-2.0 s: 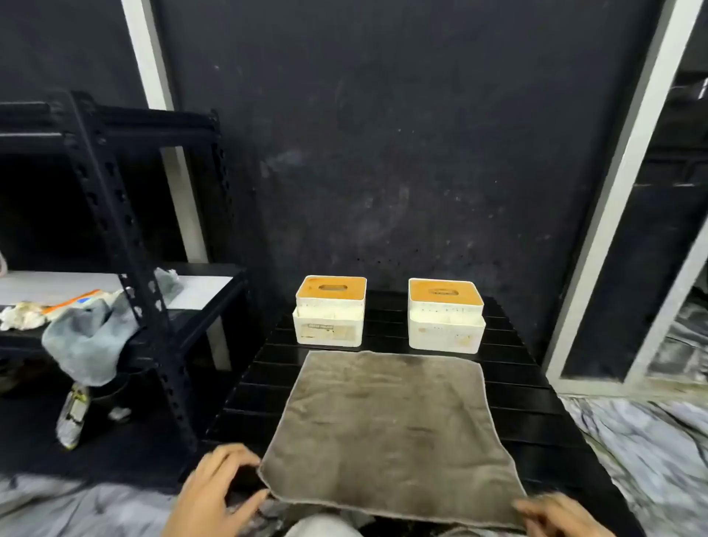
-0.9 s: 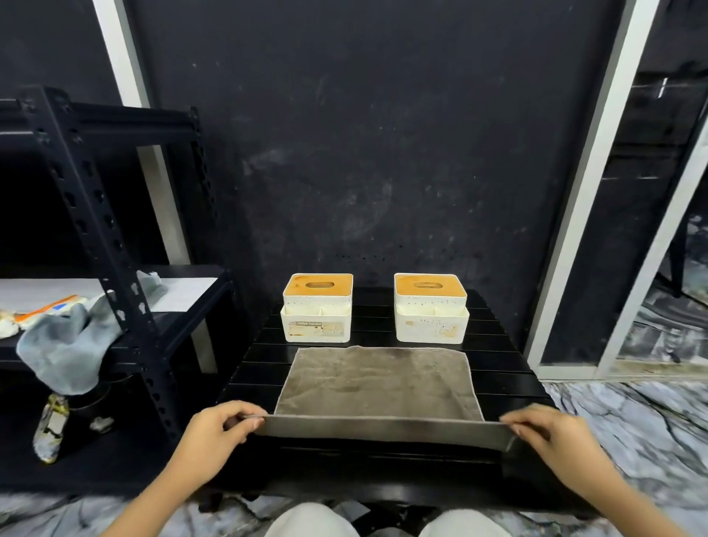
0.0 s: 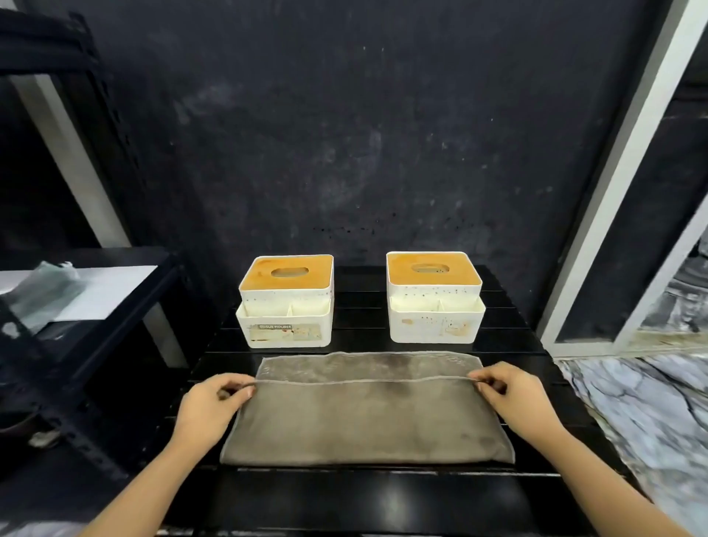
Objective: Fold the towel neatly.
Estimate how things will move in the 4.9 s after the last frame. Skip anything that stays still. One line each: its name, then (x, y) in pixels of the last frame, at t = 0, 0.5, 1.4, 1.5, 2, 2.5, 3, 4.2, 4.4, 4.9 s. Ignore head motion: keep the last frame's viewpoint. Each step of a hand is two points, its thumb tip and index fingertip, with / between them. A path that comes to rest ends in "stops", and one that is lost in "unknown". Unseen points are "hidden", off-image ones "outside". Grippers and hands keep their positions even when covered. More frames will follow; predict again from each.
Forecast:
grey-brown towel: (368, 412) (367, 414) (369, 453) (368, 445) (364, 425) (364, 426) (365, 426) (316, 427) (318, 425) (362, 404)
left hand: (250, 391)/(255, 383) (250, 471)/(254, 445) (202, 461)/(215, 467) (213, 431)/(226, 430) (244, 399)/(249, 396) (243, 423)/(234, 398) (246, 438)/(225, 425) (240, 436)/(232, 442) (237, 436)/(232, 442) (373, 412)/(373, 417)
right hand: (477, 389)/(467, 379) (486, 481)/(478, 449) (538, 472)/(523, 479) (519, 440)/(508, 441) (480, 398)/(471, 394) (488, 422)/(494, 429) (507, 463)/(493, 442) (388, 425)/(383, 387) (410, 441)/(421, 396) (415, 443)/(427, 398)

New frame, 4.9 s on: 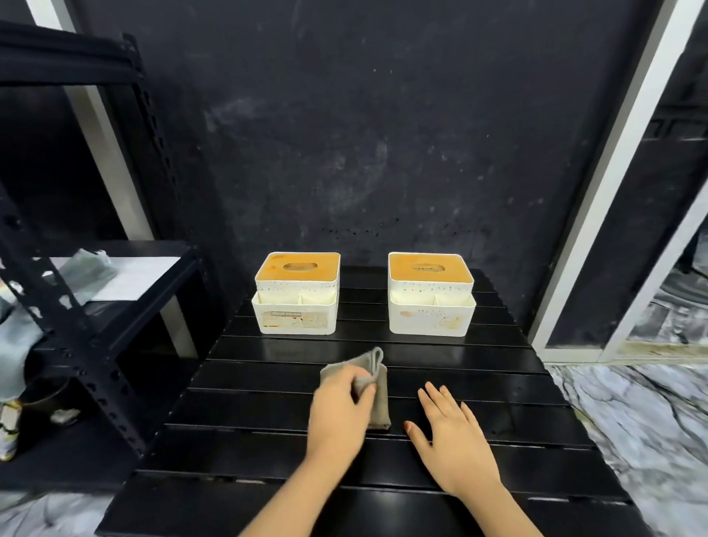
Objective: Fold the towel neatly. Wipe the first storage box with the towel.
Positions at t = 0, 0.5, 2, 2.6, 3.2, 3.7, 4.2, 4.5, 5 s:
grey-brown towel: (363, 379) (353, 392) (334, 402) (480, 458) (479, 455) hidden hidden hidden (535, 470)
white storage box with wooden lid: (298, 293) (298, 293) (298, 293) (298, 293) (298, 293) (298, 293) (298, 290) (303, 299) (330, 342)
left hand: (372, 384)/(372, 387) (380, 410)/(380, 392) (303, 397)/(300, 369) (410, 439)/(402, 401) (408, 430)/(392, 388) (288, 318)/(271, 286) (281, 302)/(263, 270) (285, 314)/(268, 279) (310, 362)/(291, 315)
right hand: (408, 413)/(420, 378) (401, 422)/(415, 384) (336, 401)/(325, 374) (484, 459)/(468, 419) (468, 453)/(468, 416) (349, 325)/(348, 299) (312, 302)/(323, 266) (320, 312)/(331, 274) (351, 364)/(363, 314)

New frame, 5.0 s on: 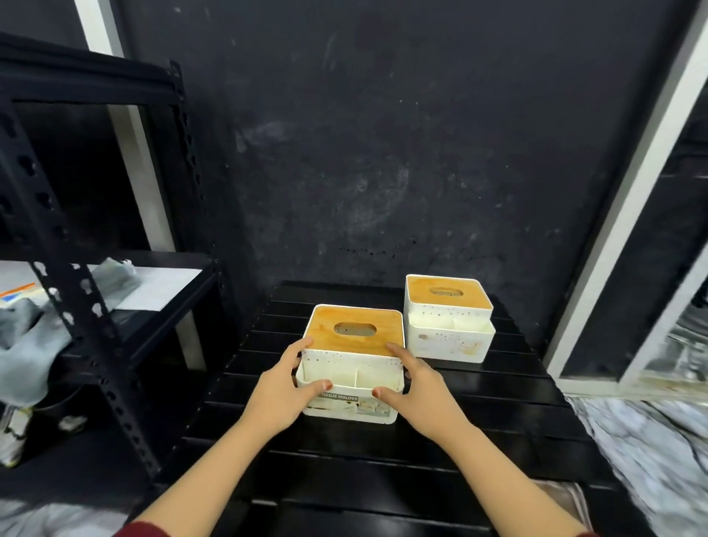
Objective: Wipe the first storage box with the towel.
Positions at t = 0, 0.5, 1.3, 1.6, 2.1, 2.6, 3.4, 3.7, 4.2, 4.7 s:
grey-brown towel: (562, 504) (562, 504) (499, 489) (500, 491) (492, 492) (483, 420) (437, 430) (452, 431) (434, 446) (449, 432)
white storage box with wooden lid: (352, 363) (381, 427) (383, 432) (383, 432) (383, 429) (393, 385) (363, 395) (363, 401) stops
left hand: (331, 383)/(313, 334) (356, 458)/(331, 389) (446, 442)/(415, 369) (457, 430)/(432, 373) (456, 415)/(434, 369) (429, 365)/(403, 316) (380, 400)/(348, 343) (381, 399)/(344, 350) (381, 411)/(345, 347) (370, 411)/(348, 355)
right hand: (373, 388)/(385, 336) (411, 466)/(423, 396) (486, 492)/(491, 438) (490, 496)/(490, 449) (491, 529)/(482, 492) (474, 418)/(465, 385) (428, 425)/(413, 395) (443, 426)/(425, 394) (428, 440)/(410, 407) (437, 421)/(418, 396)

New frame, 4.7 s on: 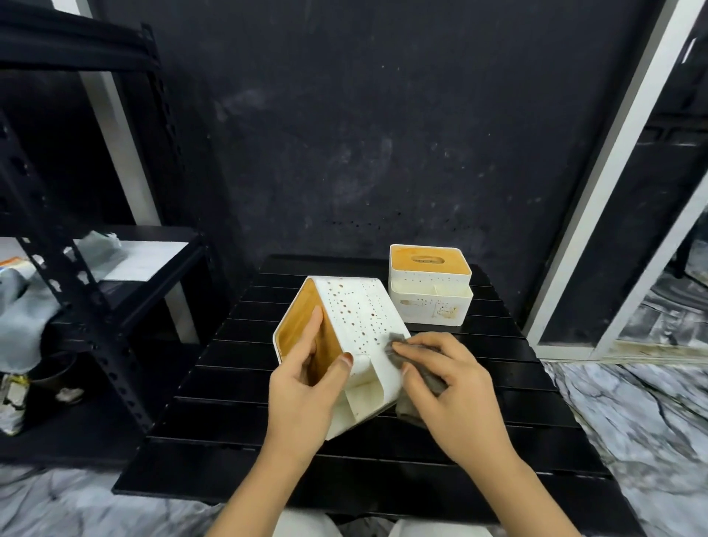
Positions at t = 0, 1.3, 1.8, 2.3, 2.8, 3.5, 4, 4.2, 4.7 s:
grey-brown towel: (418, 378) (394, 371) (428, 381) (393, 367) (395, 368) (431, 369) (393, 359) (400, 350) (390, 348)
white storage box with wooden lid: (341, 352) (349, 346) (345, 354) (347, 353) (350, 353) (356, 353) (358, 357) (357, 357) (363, 357)
left hand: (345, 359)/(322, 308) (355, 364)/(339, 301) (342, 351)/(315, 297) (345, 352)/(328, 295) (352, 356)/(331, 291) (355, 350)/(331, 287) (363, 361)/(345, 288) (360, 357)/(336, 287) (364, 362)/(352, 285)
right hand: (403, 363)/(387, 343) (384, 355)/(363, 332) (416, 371)/(400, 347) (385, 352)/(365, 328) (387, 352)/(369, 327) (421, 359)/(407, 332) (384, 342)/(364, 316) (394, 334)/(377, 309) (384, 333)/(366, 307)

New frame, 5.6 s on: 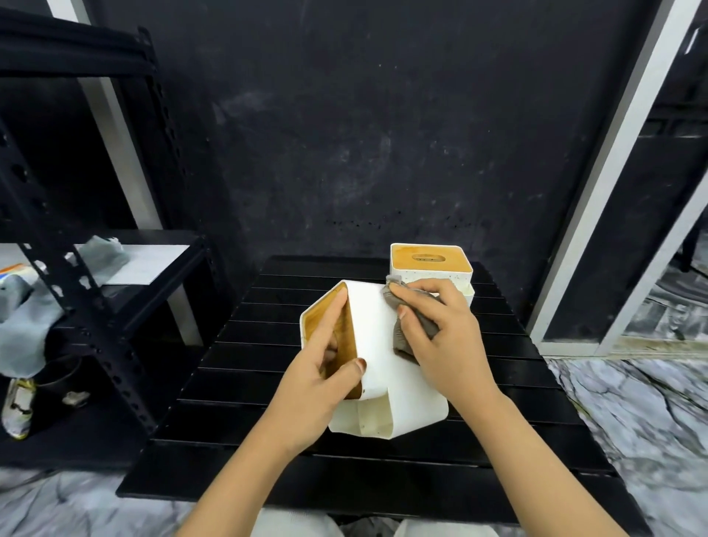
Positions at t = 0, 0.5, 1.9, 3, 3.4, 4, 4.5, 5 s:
grey-brown towel: (409, 319) (433, 363) (390, 343) (421, 356) (388, 353) (409, 355) (447, 366) (415, 375)
white storage box with wooden lid: (371, 357) (365, 355) (365, 357) (367, 360) (375, 372) (386, 377) (377, 364) (365, 340)
left hand: (364, 363)/(343, 287) (350, 352)/(328, 286) (362, 357)/(351, 286) (342, 320)/(319, 276) (368, 361)/(356, 300) (384, 375)/(379, 316) (389, 385)/(378, 335) (383, 383)/(380, 326)
right hand: (404, 305)/(390, 280) (425, 355)/(415, 324) (382, 327)/(364, 303) (417, 347)/(407, 315) (384, 338)/(369, 307) (402, 334)/(382, 310) (440, 351)/(425, 330) (411, 359)/(393, 331)

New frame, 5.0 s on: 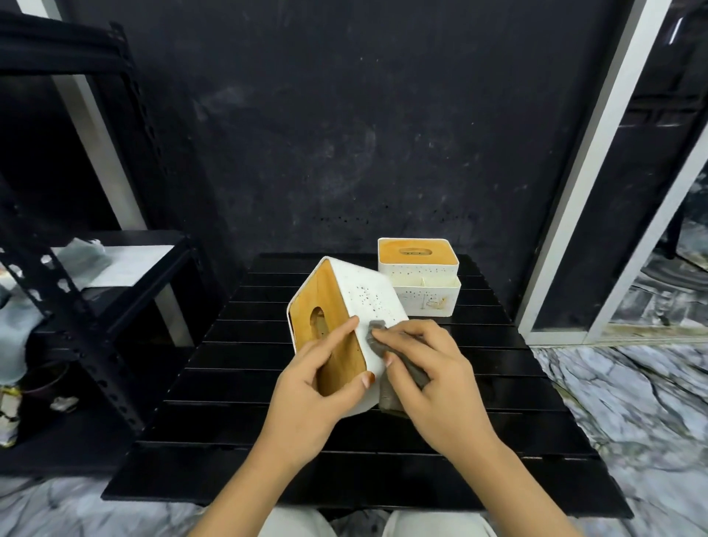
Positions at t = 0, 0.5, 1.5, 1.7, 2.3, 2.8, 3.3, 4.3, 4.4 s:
grey-brown towel: (396, 368) (397, 371) (427, 362) (430, 368) (406, 372) (397, 377) (412, 360) (378, 339) (394, 339)
white storage box with wooden lid: (346, 334) (349, 334) (354, 336) (358, 336) (355, 337) (359, 336) (353, 347) stops
left hand: (365, 377)/(360, 320) (373, 386)/(364, 322) (379, 400)/(370, 331) (381, 401)/(354, 315) (379, 407)/(353, 322) (382, 405)/(360, 321) (373, 388)/(329, 304) (353, 382)/(334, 306) (355, 381)/(332, 303)
right hand: (391, 352)/(374, 325) (390, 355)/(373, 329) (418, 346)/(402, 324) (423, 354)/(409, 332) (394, 355)/(378, 328) (385, 364)/(369, 330) (404, 346)/(391, 319) (372, 324)/(356, 300) (387, 324)/(373, 299)

